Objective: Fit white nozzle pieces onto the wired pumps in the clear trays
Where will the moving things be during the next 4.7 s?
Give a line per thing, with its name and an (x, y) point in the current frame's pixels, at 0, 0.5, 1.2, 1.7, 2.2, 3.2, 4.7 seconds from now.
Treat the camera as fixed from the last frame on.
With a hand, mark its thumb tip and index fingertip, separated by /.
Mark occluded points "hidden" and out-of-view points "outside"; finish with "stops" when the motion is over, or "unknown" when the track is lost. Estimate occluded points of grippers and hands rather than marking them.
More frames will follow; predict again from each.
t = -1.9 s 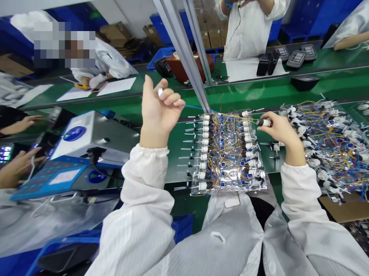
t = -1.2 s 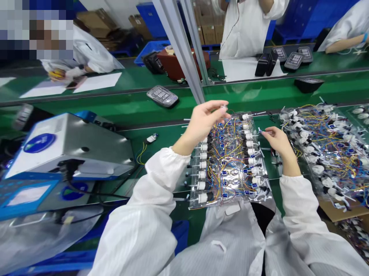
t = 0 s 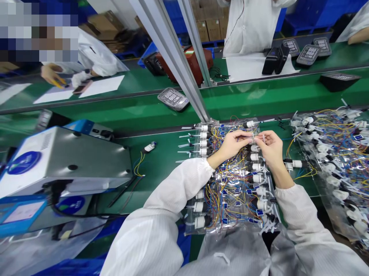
white and black wired pump: (299, 164) (299, 164) (299, 164) (299, 164) (300, 169) (306, 143) hidden
left hand: (253, 141)/(252, 136) (252, 143)/(253, 140) (252, 143)/(253, 140) (252, 144)/(252, 141) (248, 154)/(249, 149) (342, 130)/(336, 117) (217, 122)/(217, 118)
right hand: (254, 139)/(258, 136) (252, 141)/(255, 142) (254, 140)/(262, 143) (256, 141)/(262, 138) (303, 172)/(298, 167) (291, 160)/(302, 138) unknown

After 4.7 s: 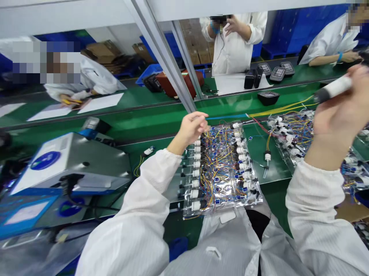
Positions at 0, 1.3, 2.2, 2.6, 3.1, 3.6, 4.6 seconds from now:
white and black wired pump: (334, 89) (238, 138) (239, 141) stops
left hand: (206, 116)/(206, 115) (231, 116)/(234, 118) (238, 130)/(236, 128) (238, 132)/(237, 129) (238, 132)/(236, 130) (238, 133)/(240, 131) (238, 133)/(239, 132)
right hand: (359, 70)/(319, 73) (241, 126)/(245, 126) (240, 129)/(240, 128) (239, 130)/(240, 129) (238, 131)/(240, 130) (238, 132)/(240, 134) (239, 132)/(244, 135)

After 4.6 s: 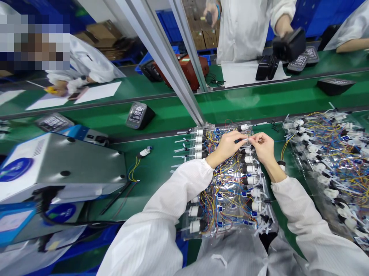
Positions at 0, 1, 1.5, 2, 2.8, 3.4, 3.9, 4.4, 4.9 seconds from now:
white and black wired pump: (282, 165) (289, 170) hidden (342, 108) (248, 134) (247, 134) (247, 141) stops
left hand: (248, 141)/(249, 139) (235, 145)/(239, 142) (275, 143)/(273, 114) (179, 112)/(184, 106) (164, 103)/(167, 100) (245, 122)/(243, 117) (247, 130)/(245, 126) (247, 132)/(247, 129) (246, 134)/(247, 130)
right hand: (249, 139)/(256, 142) (284, 168)/(284, 161) unknown

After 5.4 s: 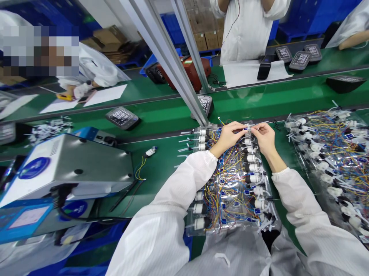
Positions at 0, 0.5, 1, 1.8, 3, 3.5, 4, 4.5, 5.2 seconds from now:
white and black wired pump: hidden hidden hidden (250, 133) (257, 98) (253, 96) (254, 101) (257, 103) (299, 90)
left hand: (247, 131)/(248, 127) (249, 132)/(249, 128) (249, 133)/(250, 130) (242, 146)/(247, 141) (232, 135)/(231, 139) (240, 128)/(240, 126) (233, 133)/(235, 134) (234, 130)/(235, 133) (234, 106)/(231, 107)
right hand: (251, 129)/(256, 128) (251, 129)/(255, 129) (250, 130)/(258, 134) (251, 128)/(255, 128) (269, 87)/(272, 91) (263, 90)/(267, 94) (263, 93)/(267, 97) (265, 95)/(269, 98) (319, 75)/(317, 82)

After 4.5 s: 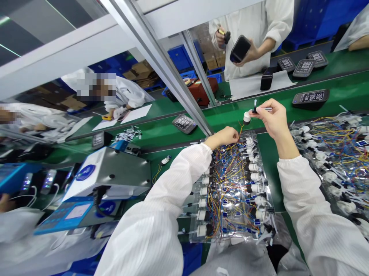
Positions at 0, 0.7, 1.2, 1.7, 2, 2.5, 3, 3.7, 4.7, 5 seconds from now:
white and black wired pump: (247, 117) (273, 105) (313, 96) (299, 107) (295, 108) (261, 121) (247, 138) (246, 136) hidden hidden
left hand: (236, 140)/(238, 142) (232, 119)/(230, 119) (213, 124)/(213, 120) (208, 145)/(209, 137) (204, 137)/(200, 130) (157, 114)/(153, 113) (190, 97)/(187, 94) (245, 135)/(245, 130) (246, 137)/(246, 133) (246, 138)/(247, 133)
right hand: (256, 109)/(262, 110) (304, 88)/(305, 93) (360, 89)/(354, 92) (334, 95)/(331, 97) (327, 96)/(325, 99) (279, 108)/(283, 112) (260, 131)/(264, 131) (249, 130)/(252, 128) (247, 135)/(250, 133) (247, 135)/(250, 134)

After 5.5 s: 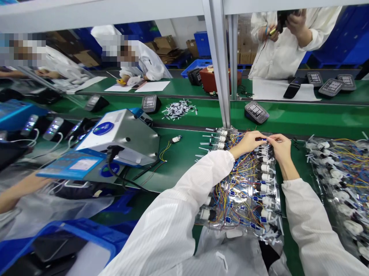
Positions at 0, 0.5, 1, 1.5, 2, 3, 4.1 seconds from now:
clear tray of wired pumps: (242, 183) (242, 183) (242, 183) (242, 183) (242, 183) (242, 183) (243, 174)
left hand: (267, 141)/(269, 138) (266, 140)/(267, 136) (267, 141)/(267, 138) (267, 141)/(267, 137) (267, 141)/(268, 138) (261, 138)/(263, 136) (207, 217)/(205, 199)
right hand: (267, 138)/(269, 138) (268, 137)/(271, 136) (268, 137)/(273, 139) (268, 138)/(273, 140) (267, 140)/(273, 141) (272, 138)/(270, 136) (273, 232)/(289, 197)

